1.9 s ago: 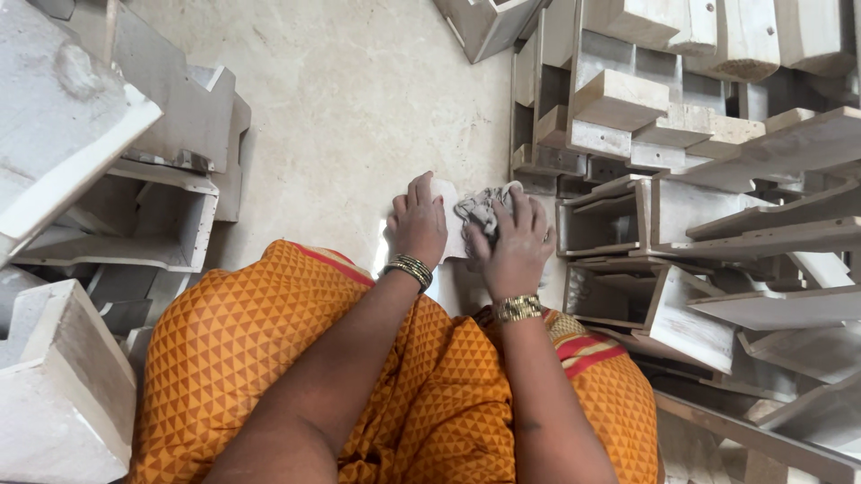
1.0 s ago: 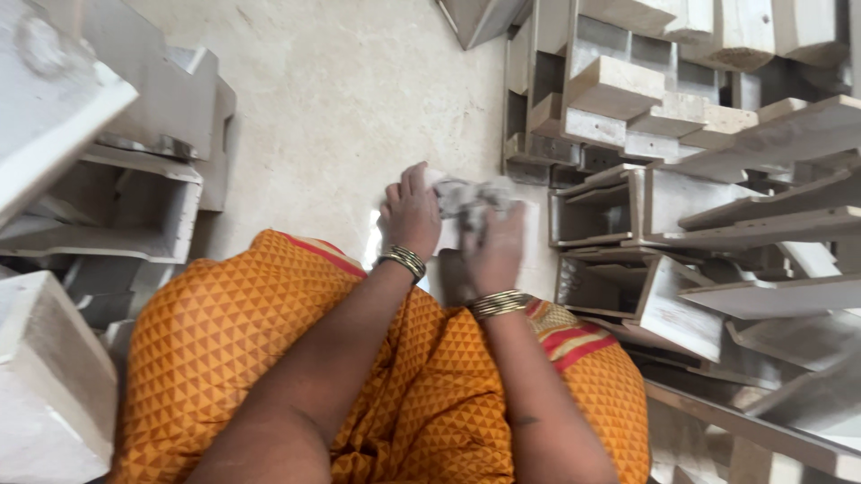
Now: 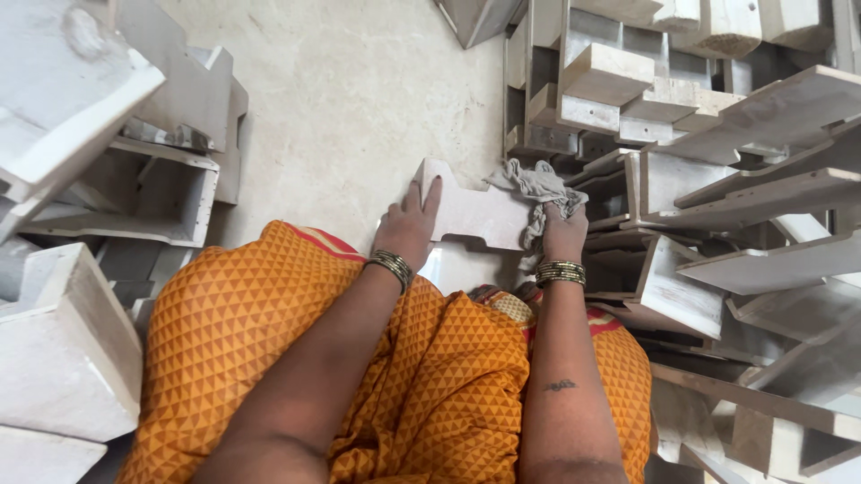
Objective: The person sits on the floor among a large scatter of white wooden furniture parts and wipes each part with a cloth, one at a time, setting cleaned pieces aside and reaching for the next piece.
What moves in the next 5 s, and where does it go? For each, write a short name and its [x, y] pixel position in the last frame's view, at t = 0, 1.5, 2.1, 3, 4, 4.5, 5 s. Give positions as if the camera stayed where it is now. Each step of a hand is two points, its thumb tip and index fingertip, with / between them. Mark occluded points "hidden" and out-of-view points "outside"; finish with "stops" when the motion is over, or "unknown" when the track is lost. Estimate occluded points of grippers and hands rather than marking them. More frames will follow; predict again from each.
grey wiping cloth: [541, 190] [487, 174] [490, 179] [541, 188] [474, 220] [500, 211] [465, 231]
white notched wooden holder: [474, 212] [480, 225] [462, 215] [451, 207] stops
left hand: [427, 244]/[430, 174] [443, 217]/[448, 170] [425, 206]/[426, 171] [447, 170]/[437, 130] [467, 252]/[458, 208] [426, 192]/[424, 185] [413, 179]/[415, 166]
right hand: [547, 201]/[559, 188] [510, 193]/[518, 163] [487, 191]/[491, 165] [565, 189]/[571, 180] [504, 228]/[480, 214] [565, 212]/[542, 187] [517, 216]/[507, 206]

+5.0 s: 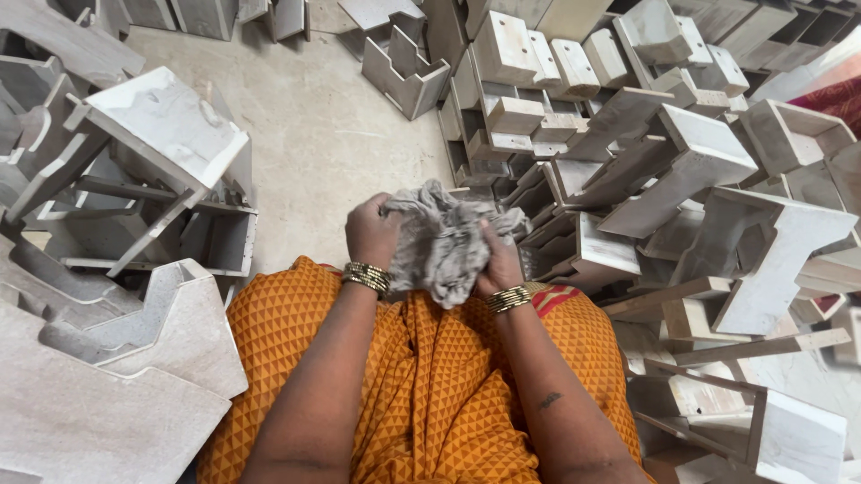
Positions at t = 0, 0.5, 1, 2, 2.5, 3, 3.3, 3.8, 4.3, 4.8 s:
grey wiping cloth: [444, 242] [436, 226] [458, 212] [441, 227] [437, 252] [500, 240] [500, 225] [423, 235] [431, 247] [459, 231]
left hand: [397, 209]/[396, 201] [479, 272]/[481, 245] [414, 205]/[395, 200] [388, 203]/[399, 201] [415, 211]/[424, 220] [401, 202]/[383, 193] [400, 213]/[381, 202] [391, 218]/[383, 212] [394, 222]/[385, 216] [391, 217]/[388, 218]
right hand: [481, 222]/[470, 218] [502, 213]/[482, 208] [478, 214]/[467, 203] [476, 202]/[469, 203] [457, 205]/[441, 208] [522, 207]/[492, 217] [517, 214]/[504, 206] [423, 258]/[416, 234] [427, 264]/[420, 248] [456, 240]/[451, 224]

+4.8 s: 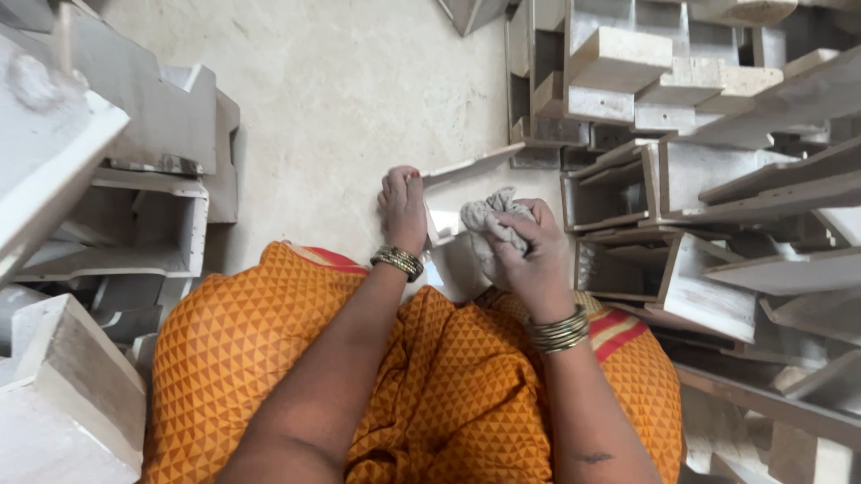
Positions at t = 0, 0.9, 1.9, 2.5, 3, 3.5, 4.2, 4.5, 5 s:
grey wiping cloth: [494, 226] [500, 215] [567, 185] [585, 193] [477, 190] [473, 201] [467, 198] [536, 172] [548, 190]
left hand: [418, 176]/[417, 174] [471, 241]/[437, 162] [458, 247]/[442, 155] [451, 197]/[393, 146] [444, 183]/[407, 165] [436, 173]/[407, 160] [441, 174]/[416, 169] [447, 179]/[425, 172] [451, 197]/[397, 150]
right hand: [488, 237]/[485, 214] [509, 221]/[508, 198] [567, 191]/[574, 173] [613, 201]/[603, 168] [468, 210]/[467, 188] [472, 211]/[460, 193] [478, 211]/[472, 191] [538, 187]/[543, 168] [563, 184]/[571, 172]

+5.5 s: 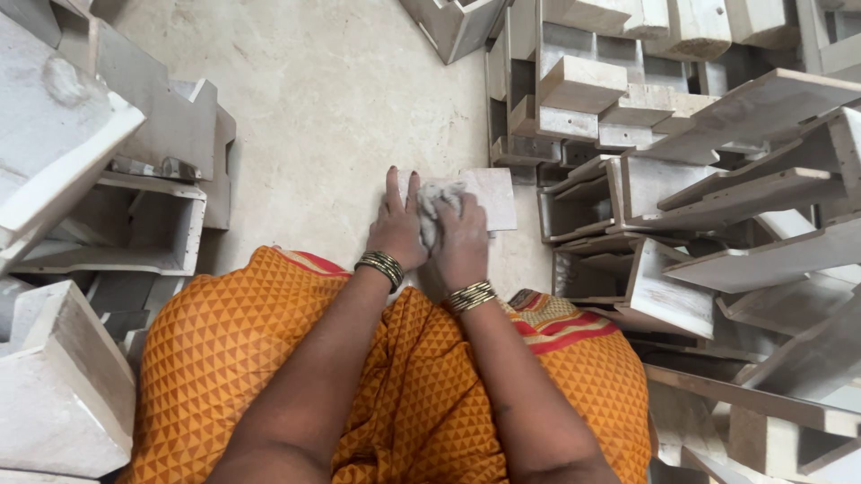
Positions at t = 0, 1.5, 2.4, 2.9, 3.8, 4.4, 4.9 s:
grey wiping cloth: [441, 210] [443, 211] [442, 193] [437, 200] [470, 197] [560, 212] [504, 207]
white notched wooden holder: [457, 208] [461, 250] [472, 255] [475, 255] [472, 246] [471, 238] [468, 237]
left hand: [431, 240]/[412, 172] [422, 232]/[413, 214] [428, 243]/[418, 220] [436, 239]/[426, 223] [435, 234]/[419, 211] [430, 233]/[414, 203] [426, 234]/[412, 205]
right hand: [435, 227]/[436, 209] [451, 223]/[440, 209] [451, 201]/[450, 185] [452, 212]/[443, 193] [467, 218]/[463, 201] [569, 220]/[572, 203] [502, 221]/[494, 212]

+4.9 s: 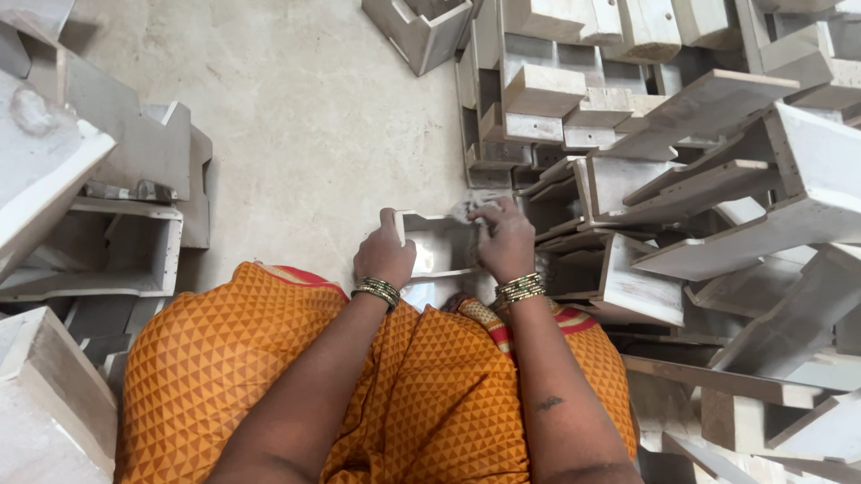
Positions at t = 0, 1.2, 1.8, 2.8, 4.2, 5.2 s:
grey wiping cloth: [482, 211] [497, 244] [517, 257] [473, 257] [425, 271] [438, 270]
white notched wooden holder: [448, 242] [444, 244] [444, 244] [444, 244] [433, 253] [428, 246]
left hand: [407, 241]/[392, 214] [445, 382]/[435, 372] [426, 401]/[418, 396] [413, 428]/[416, 425] [411, 272]/[401, 265] [412, 273]/[402, 263]
right hand: [480, 225]/[472, 216] [511, 229]/[518, 214] [537, 255]/[545, 220] [486, 248]/[494, 242] [423, 295]/[423, 270] [429, 293]/[442, 275]

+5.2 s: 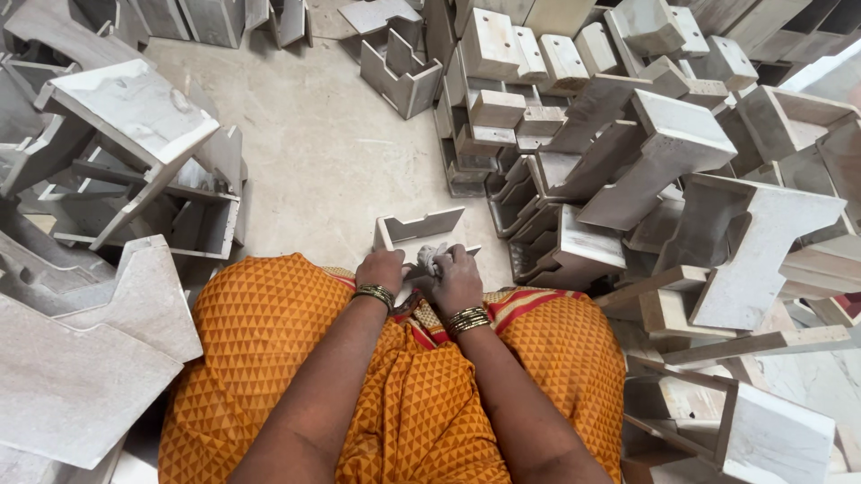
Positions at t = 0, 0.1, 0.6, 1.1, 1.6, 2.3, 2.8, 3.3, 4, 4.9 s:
grey wiping cloth: [432, 259] [437, 258] [497, 246] [429, 250] [442, 234] [437, 226] [424, 238] [481, 218] [453, 223] [414, 245]
white notched wooden holder: [422, 245] [423, 244] [426, 246] [424, 250] [420, 238] [442, 232] [446, 237] [445, 233] [440, 231] [427, 238]
left hand: [410, 267]/[401, 261] [408, 268]/[401, 263] [403, 260]/[404, 255] [401, 232]/[391, 224] [412, 278]/[378, 211] [424, 271]/[408, 199] [419, 272]/[405, 204] [424, 272]/[405, 203] [429, 269]/[404, 201] [399, 266]/[387, 200]
right hand: [426, 279]/[436, 264] [441, 269]/[440, 255] [503, 235]/[508, 224] [434, 264]/[441, 227] [442, 238]/[450, 223] [441, 237]/[445, 217] [423, 254]/[426, 234] [478, 223]/[491, 206] [454, 232]/[467, 215] [414, 260]/[416, 238]

